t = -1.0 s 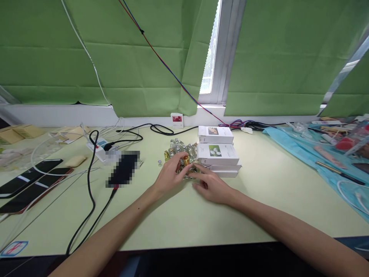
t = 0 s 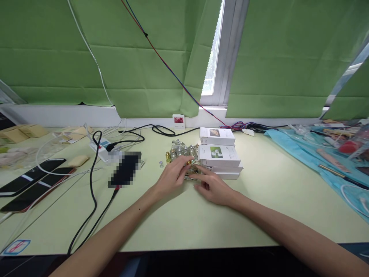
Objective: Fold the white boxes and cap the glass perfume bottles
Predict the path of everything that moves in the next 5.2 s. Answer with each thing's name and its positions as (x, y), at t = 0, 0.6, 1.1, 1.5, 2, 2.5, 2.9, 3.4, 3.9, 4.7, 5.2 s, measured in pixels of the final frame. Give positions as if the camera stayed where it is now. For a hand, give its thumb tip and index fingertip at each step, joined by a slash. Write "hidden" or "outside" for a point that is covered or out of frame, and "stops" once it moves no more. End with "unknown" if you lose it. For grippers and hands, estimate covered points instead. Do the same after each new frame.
left hand: (187, 166)/(195, 160) (190, 164)/(191, 159) (189, 167)/(193, 157) (189, 166)/(192, 160) (190, 166)/(191, 161) (188, 166)/(191, 162) (190, 165)/(191, 163) (192, 166)/(188, 167) (193, 167)/(190, 162) (193, 170)/(190, 158) (188, 170)/(189, 159)

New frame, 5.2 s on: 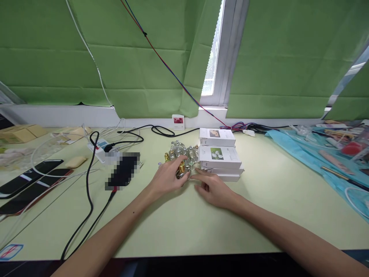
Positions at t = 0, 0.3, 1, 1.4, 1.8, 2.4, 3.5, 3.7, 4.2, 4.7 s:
clear glass perfume bottle: (183, 172) (181, 175) (158, 176) (150, 169) (152, 161) stops
gold bottle cap: (182, 167) (178, 170) (155, 166) (146, 158) (148, 149) stops
small metal spray nozzle: (142, 165) (142, 165) hidden hidden hidden (139, 165) (165, 169) hidden hidden hidden
left hand: (187, 172)/(188, 161) (184, 173)/(185, 167) (158, 171)/(155, 170) (152, 162)/(148, 160) (158, 151)/(150, 150) (143, 159)/(142, 160) (163, 177)/(165, 177) (160, 172)/(161, 171) (164, 160)/(165, 156) (174, 159)/(174, 150)

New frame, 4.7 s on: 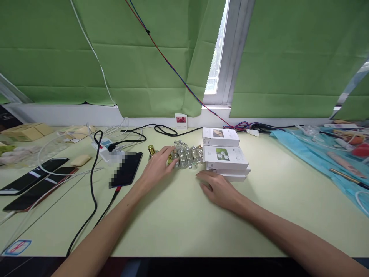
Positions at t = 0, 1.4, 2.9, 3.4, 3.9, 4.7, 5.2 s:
clear glass perfume bottle: (176, 158) (176, 159) (188, 176) stops
left hand: (176, 158)/(177, 150) (180, 165)/(180, 148) (188, 187)/(190, 163) (187, 182)/(190, 166) (174, 150)/(173, 155) (170, 166)/(170, 163) (171, 168)/(174, 163)
right hand: (204, 184)/(195, 180) (200, 190)/(191, 183) (201, 185)/(196, 168) stops

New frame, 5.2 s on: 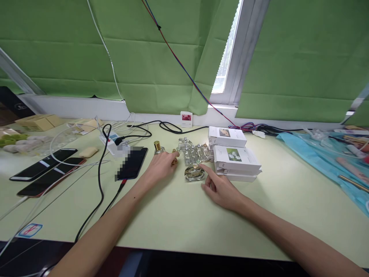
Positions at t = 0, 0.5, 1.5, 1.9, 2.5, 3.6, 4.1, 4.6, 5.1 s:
left hand: (175, 164)/(178, 160) (176, 164)/(180, 160) (178, 168)/(181, 172) (182, 163)/(184, 169) (192, 160)/(193, 162) (196, 165)/(196, 166) stops

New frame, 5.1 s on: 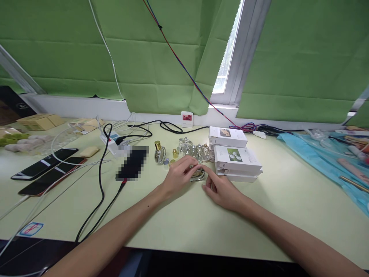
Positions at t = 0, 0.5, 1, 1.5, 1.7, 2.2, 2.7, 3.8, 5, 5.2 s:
left hand: (198, 166)/(199, 167) (198, 167)/(197, 170) (197, 166)/(198, 170) (200, 166)/(198, 172) (200, 166)/(196, 173) (200, 167)/(196, 171) (198, 166)/(200, 169) (201, 166)/(199, 170) (199, 165)/(196, 175) (199, 164)/(195, 175)

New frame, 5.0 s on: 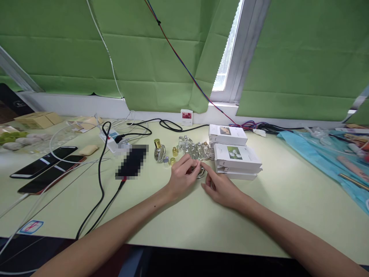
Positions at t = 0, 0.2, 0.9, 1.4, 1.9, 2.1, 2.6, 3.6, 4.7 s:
left hand: (199, 163)/(196, 173) (199, 162)/(195, 173) (198, 164)/(199, 169) (199, 164)/(196, 171) (199, 163)/(198, 168) (198, 164)/(199, 165) (199, 163)/(200, 165) (199, 164)/(199, 163) (180, 145)/(179, 148)

